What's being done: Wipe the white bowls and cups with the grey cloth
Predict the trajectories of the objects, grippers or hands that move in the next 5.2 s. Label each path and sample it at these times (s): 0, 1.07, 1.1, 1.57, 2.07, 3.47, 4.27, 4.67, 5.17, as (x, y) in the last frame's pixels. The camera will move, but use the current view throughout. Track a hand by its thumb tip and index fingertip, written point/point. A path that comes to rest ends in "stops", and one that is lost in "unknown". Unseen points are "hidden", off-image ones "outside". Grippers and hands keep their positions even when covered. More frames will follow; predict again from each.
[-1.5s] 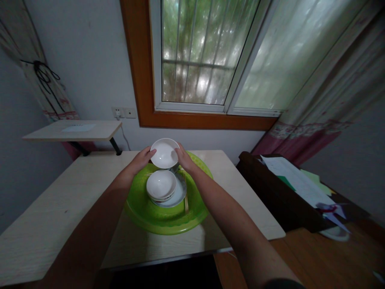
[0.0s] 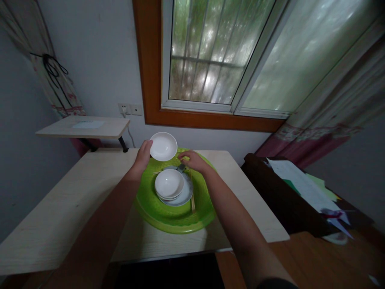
white bowl: (163, 146) (164, 148) (164, 148) (164, 149) (165, 151) (168, 154) stops
grey cloth: (182, 167) (183, 163) (183, 162) (182, 161) (185, 157) (168, 156) (165, 152) (170, 152) (169, 153)
left hand: (152, 141)/(154, 145) (153, 142)/(156, 146) (154, 142)/(156, 146) (154, 142)/(156, 147) (157, 143)/(157, 148) (161, 146)/(161, 148) (161, 146)/(162, 150) stops
right hand: (181, 160)/(178, 159) (181, 153)/(184, 155) (181, 152)/(184, 154) (181, 155)/(185, 153) (187, 148)/(189, 145) (165, 164)/(163, 163) (160, 174)/(157, 161) (162, 167)/(163, 160) (164, 166)/(163, 153)

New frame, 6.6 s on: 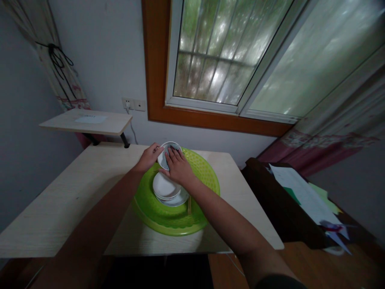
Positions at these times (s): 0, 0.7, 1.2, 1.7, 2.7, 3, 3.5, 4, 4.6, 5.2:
white bowl: (170, 156) (168, 153) (169, 154) (167, 151) (167, 148) (168, 149) (168, 150) (168, 149) (167, 150) (165, 152)
grey cloth: (169, 154) (163, 159) (171, 153) (164, 162) (167, 157) (162, 158) (172, 151) (160, 163) (171, 153) (173, 150)
left hand: (163, 148)/(162, 151) (160, 146)/(161, 149) (162, 147)/(162, 149) (159, 145)/(160, 145) (158, 145)/(159, 141) (160, 146)/(160, 141) (160, 147)/(160, 143) (158, 146)/(159, 143) (157, 145)/(157, 141) (156, 144)/(157, 144)
right hand: (160, 171)/(165, 154) (156, 177)/(158, 158) (160, 169)/(168, 153) (160, 173)/(159, 160) (157, 170)/(162, 159) (158, 171)/(157, 157) (166, 161)/(168, 154) (159, 171)/(157, 157) (168, 169)/(168, 160) (173, 162)/(172, 163)

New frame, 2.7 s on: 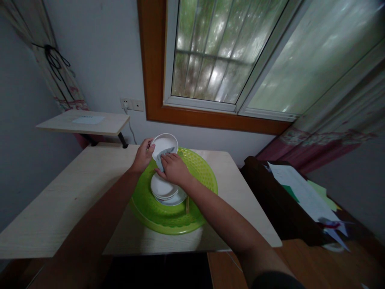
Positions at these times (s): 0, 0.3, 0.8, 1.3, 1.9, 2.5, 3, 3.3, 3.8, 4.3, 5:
grey cloth: (164, 157) (160, 157) (170, 150) (158, 163) (169, 153) (171, 149) (162, 161) (159, 162) (162, 161) (161, 170) (169, 152)
right hand: (155, 170)/(160, 159) (156, 171)/(155, 157) (164, 161)/(166, 153) (156, 170)/(155, 157) (166, 168)/(166, 160) (170, 162)/(170, 162) (158, 174)/(157, 162) (156, 171)/(154, 159) (157, 174)/(158, 163) (163, 160)/(156, 163) (169, 161)/(168, 160)

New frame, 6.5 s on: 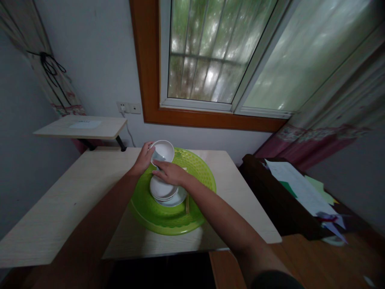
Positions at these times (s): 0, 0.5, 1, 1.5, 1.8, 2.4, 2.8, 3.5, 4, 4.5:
grey cloth: (158, 160) (165, 151) (157, 160) (167, 150) (168, 150) (159, 159) (161, 158) (163, 152) (163, 153) (158, 161)
left hand: (153, 147)/(154, 144) (155, 148)/(155, 145) (152, 146)/(151, 143) (155, 154)/(156, 144) (156, 155)/(155, 148) (153, 147)/(150, 141) (157, 150)/(153, 141) (155, 151)/(151, 148) (154, 147)/(152, 145) (155, 147)/(155, 142)
right hand: (153, 173)/(153, 162) (159, 168)/(165, 158) (155, 174)/(152, 162) (169, 164)/(165, 157) (169, 162)/(164, 157) (159, 175)/(156, 164) (162, 171)/(156, 162) (167, 161)/(163, 157) (167, 161)/(164, 158) (152, 179)/(152, 162)

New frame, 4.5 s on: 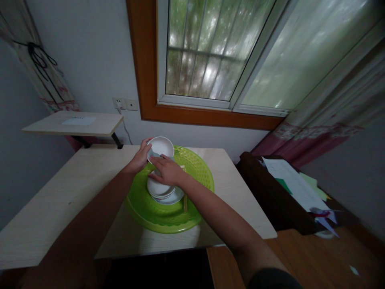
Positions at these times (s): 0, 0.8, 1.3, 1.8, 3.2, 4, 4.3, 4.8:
grey cloth: (155, 159) (163, 152) (162, 152) (156, 161) (161, 172) (156, 174) (157, 175) (160, 172)
right hand: (149, 177)/(149, 159) (162, 163)/(163, 162) (164, 160)/(164, 159) (154, 170)/(151, 160) (157, 164)/(157, 163) (156, 171)/(152, 158) (155, 172)/(150, 156) (160, 163)/(161, 161)

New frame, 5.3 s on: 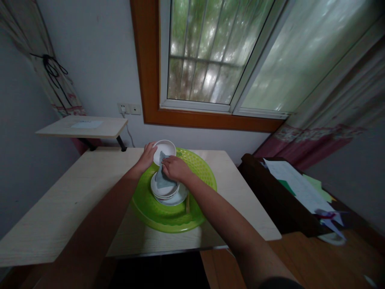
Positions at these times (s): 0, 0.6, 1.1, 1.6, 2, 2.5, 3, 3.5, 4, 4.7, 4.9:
white bowl: (164, 153) (164, 152) (161, 153) (162, 155) (163, 155) (162, 151) (161, 150) (162, 155) (163, 162) stops
grey cloth: (164, 173) (160, 174) (167, 156) (166, 155) (167, 154) (159, 159) (165, 155) (185, 164) (185, 182) (189, 185) (190, 184)
stack of white bowls: (165, 185) (165, 185) (165, 185) (165, 185) (165, 185) (165, 185) (165, 185) (165, 185) (164, 184) (169, 188) (172, 188)
left hand: (155, 147)/(158, 144) (155, 146)/(157, 146) (154, 146)/(155, 142) (156, 149)/(153, 149) (158, 147)/(160, 146) (155, 145)/(156, 142) (153, 144)/(154, 141) (157, 151)/(159, 144) (162, 157)/(165, 151) (158, 157)/(159, 156) (157, 157)/(157, 157)
right hand: (163, 167)/(162, 164) (160, 171)/(156, 161) (168, 163)/(166, 163) (170, 160)/(168, 160) (170, 160)/(168, 160) (163, 172)/(153, 161) (171, 164)/(165, 161) (186, 152)/(184, 152) (169, 172)/(173, 172) (178, 179)/(176, 177) (180, 176)/(179, 176)

